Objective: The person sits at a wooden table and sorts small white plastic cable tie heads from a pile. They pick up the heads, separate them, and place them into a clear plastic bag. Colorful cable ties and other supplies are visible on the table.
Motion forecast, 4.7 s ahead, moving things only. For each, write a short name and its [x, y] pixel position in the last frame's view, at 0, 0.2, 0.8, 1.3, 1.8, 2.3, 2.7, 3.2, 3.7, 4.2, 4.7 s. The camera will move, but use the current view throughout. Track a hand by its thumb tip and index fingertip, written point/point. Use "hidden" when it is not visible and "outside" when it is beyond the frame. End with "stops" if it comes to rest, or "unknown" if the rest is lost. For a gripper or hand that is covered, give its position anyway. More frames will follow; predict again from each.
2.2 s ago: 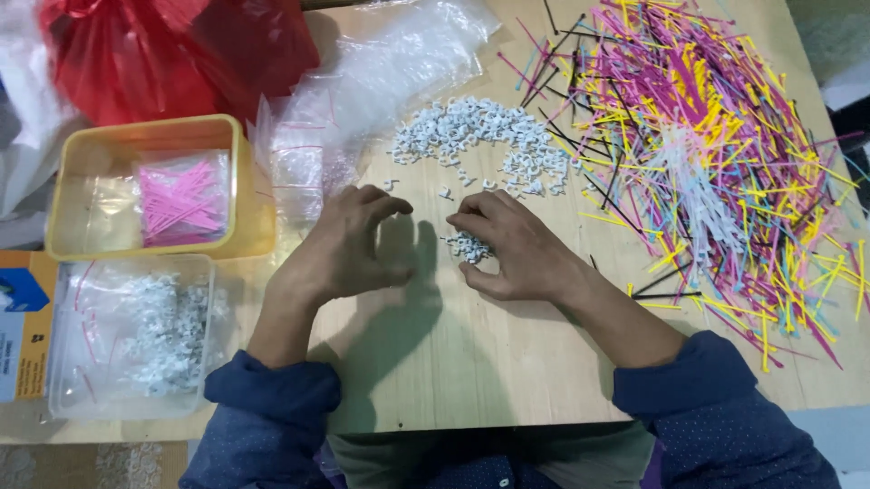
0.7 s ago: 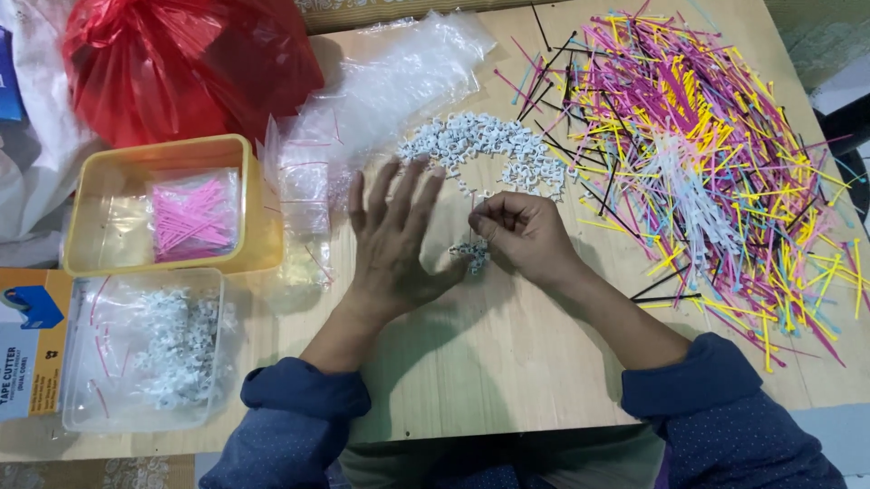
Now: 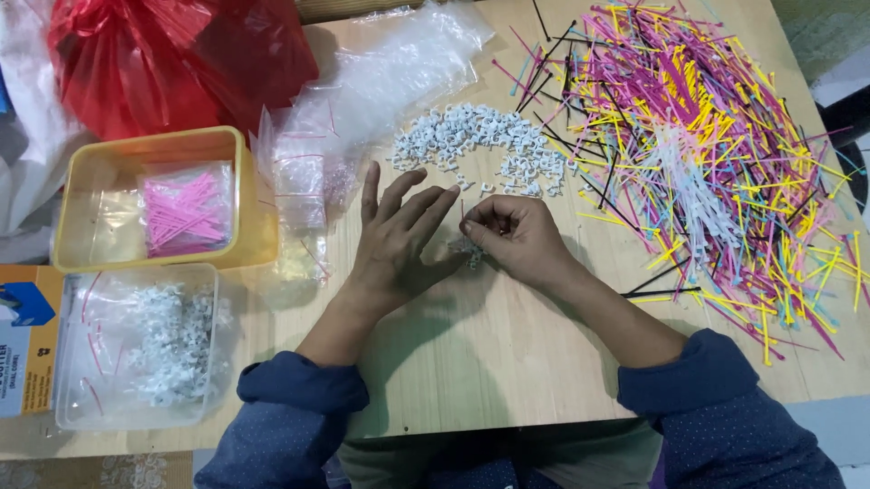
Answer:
small clear zip bag: [450, 228] [451, 229] [448, 239] [411, 225] [419, 229] [422, 231] [437, 233] [441, 230] [428, 227] [408, 219] [409, 219]
left hand: [465, 248]/[458, 190] [465, 247]/[458, 198] [474, 255]/[464, 215] [436, 232]/[423, 194] [441, 242]/[431, 204] [450, 246]/[438, 205] [464, 247]/[448, 209] [464, 246]/[448, 208] [454, 237]/[440, 204] [438, 224]/[421, 193] [437, 228]/[420, 196]
right hand: [462, 228]/[463, 227] [463, 228]/[464, 228] [461, 232]/[463, 224] [485, 266]/[443, 233] [475, 255]/[454, 260] [478, 230]/[467, 214] [465, 221]/[459, 205] [472, 223]/[468, 209] [489, 240]/[486, 221] [487, 254]/[480, 242] [482, 237]/[471, 226]

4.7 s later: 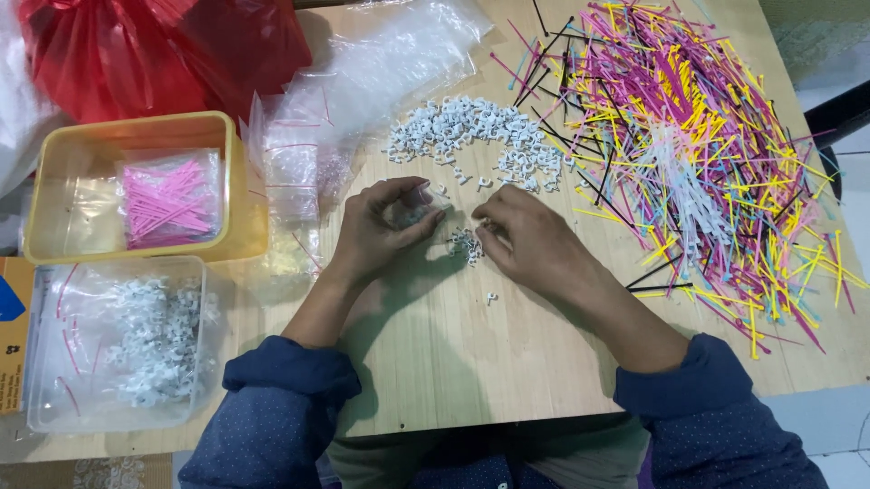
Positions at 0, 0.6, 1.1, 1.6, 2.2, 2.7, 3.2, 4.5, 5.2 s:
right hand: [486, 227]/[474, 216] [507, 199]/[493, 183] [518, 201]/[506, 187] [518, 203]/[507, 194] [520, 194]/[520, 180] [467, 191]/[468, 182] [469, 170]/[465, 170] [455, 265]/[480, 205] [458, 242]/[463, 246]

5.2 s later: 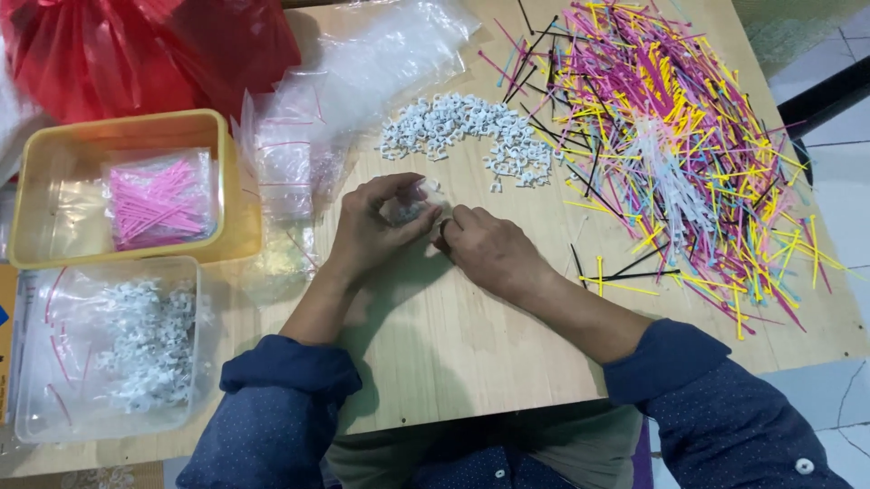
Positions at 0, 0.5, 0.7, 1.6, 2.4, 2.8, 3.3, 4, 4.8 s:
small clear zip bag: [409, 204] [417, 210] [418, 215] [430, 222] [424, 221] [400, 212] [399, 218] [413, 231] [409, 222]
small bunch of white plastic clips: [446, 231] [488, 214] [502, 201] [474, 177] [476, 251] [469, 254] [442, 255] [465, 238] [438, 260]
left hand: [436, 214]/[421, 178] [443, 217]/[430, 179] [449, 225]/[437, 185] [461, 227]/[442, 193] [457, 221]/[437, 191] [435, 209]/[412, 182] [432, 215]/[411, 189] [447, 237]/[427, 200] [442, 221]/[421, 189]
right hand: [453, 236]/[457, 239] [472, 180]/[489, 213] [497, 157]/[491, 190] [515, 126]/[465, 152] [503, 160]/[475, 148] [477, 256]/[470, 236] [447, 268]/[439, 255] [470, 227]/[469, 209] [423, 276]/[431, 262]

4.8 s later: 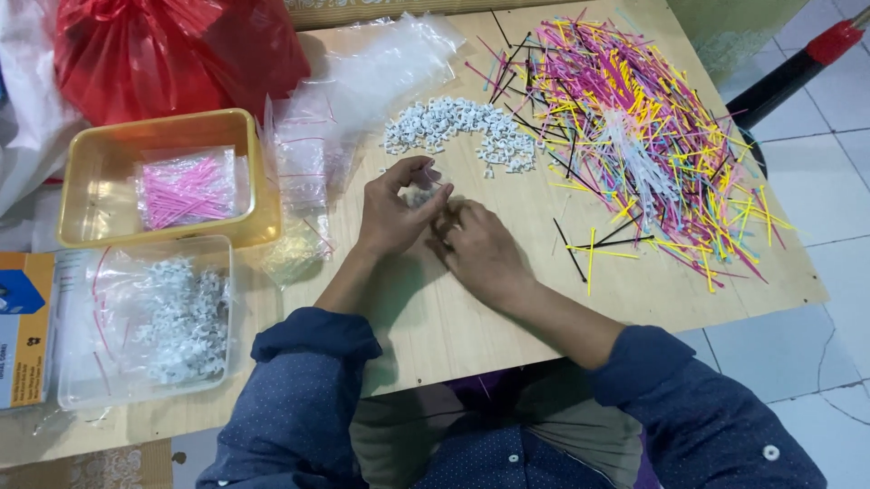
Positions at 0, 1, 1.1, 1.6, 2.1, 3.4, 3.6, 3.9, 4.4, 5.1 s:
small clear zip bag: [420, 190] [425, 195] [426, 194] [425, 191] [424, 184] [445, 191] [445, 193] [460, 188] [469, 197] [457, 203]
small bunch of white plastic clips: [447, 221] [428, 197] [426, 196] [424, 193] [424, 186] [444, 196] [446, 193] [463, 193] [482, 203] [462, 212]
left hand: [449, 187]/[429, 163] [453, 195]/[436, 168] [453, 195]/[436, 168] [451, 192]/[433, 164] [449, 187]/[432, 159] [466, 202]/[451, 170] [467, 198]/[454, 167] [464, 184]/[460, 158] [442, 191]/[436, 164] [430, 191]/[430, 161]
right hand: [433, 240]/[439, 229] [470, 230]/[470, 227] [472, 223]/[470, 220] [492, 208]/[461, 182] [469, 217]/[463, 214] [469, 180]/[458, 166] [493, 163]/[482, 156] [466, 210]/[448, 161] [485, 168]/[483, 161] [467, 209]/[471, 192]

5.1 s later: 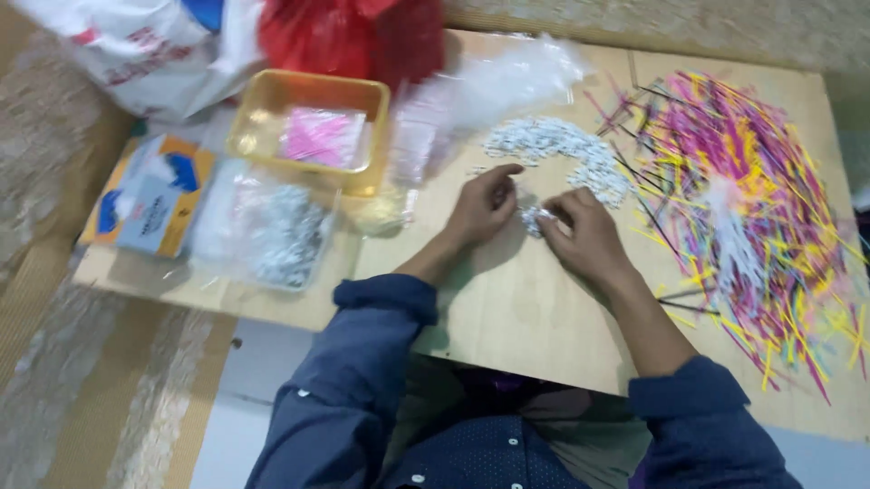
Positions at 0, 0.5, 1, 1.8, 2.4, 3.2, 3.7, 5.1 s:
small clear zip bag: [531, 212] [497, 228] [250, 215] hidden hidden hidden hidden hidden
small bunch of white plastic clips: [533, 220] [499, 236] [257, 234] hidden hidden hidden hidden hidden
large pile of white plastic clips: [557, 147] [557, 147] [557, 147] [545, 137] [561, 158] [538, 168] [525, 173] [548, 169]
left hand: [511, 194]/[520, 168] [473, 219]/[480, 195] [216, 208]/[211, 187] [506, 156]/[513, 128] [522, 164]/[529, 123] [517, 157]/[512, 125] [510, 162]/[506, 134] [551, 207]/[558, 173]
right hand: [538, 220]/[547, 206] [512, 233]/[513, 226] [274, 207]/[279, 205] [589, 146]/[589, 137] [535, 139]/[535, 118] [545, 140]/[554, 118] [529, 146]/[520, 136] [552, 217]/[562, 177]

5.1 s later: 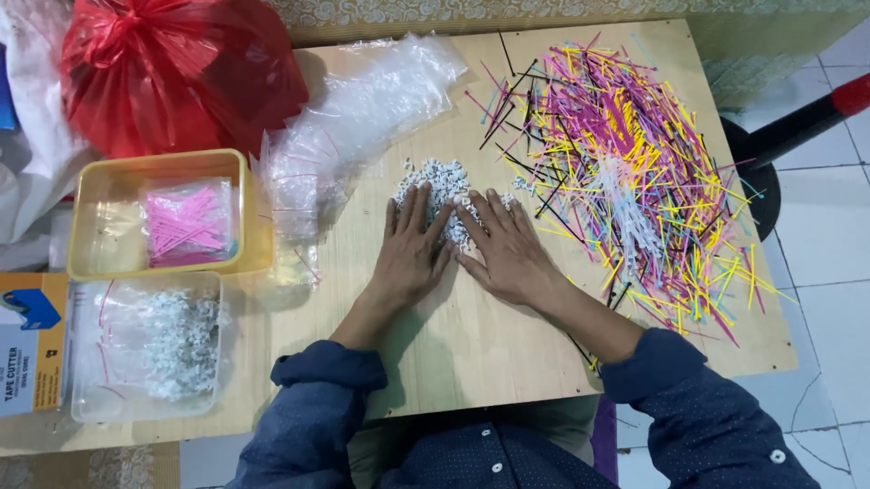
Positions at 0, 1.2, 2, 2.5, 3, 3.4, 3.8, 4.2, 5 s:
left hand: [455, 242]/[454, 203] [437, 237]/[442, 229] [447, 279]/[441, 265] [440, 243]/[445, 231] [433, 241]/[436, 235] [445, 266]/[442, 258] [441, 264]/[445, 251] [437, 277]/[443, 260] [406, 245]/[413, 230]
right hand: [457, 256]/[457, 209] [453, 256]/[457, 254] [463, 264]/[456, 262] [453, 248]/[453, 233] [460, 229]/[460, 224] [454, 257]/[454, 250] [456, 258]/[451, 251] [457, 262]/[447, 258] [443, 251]/[437, 240]

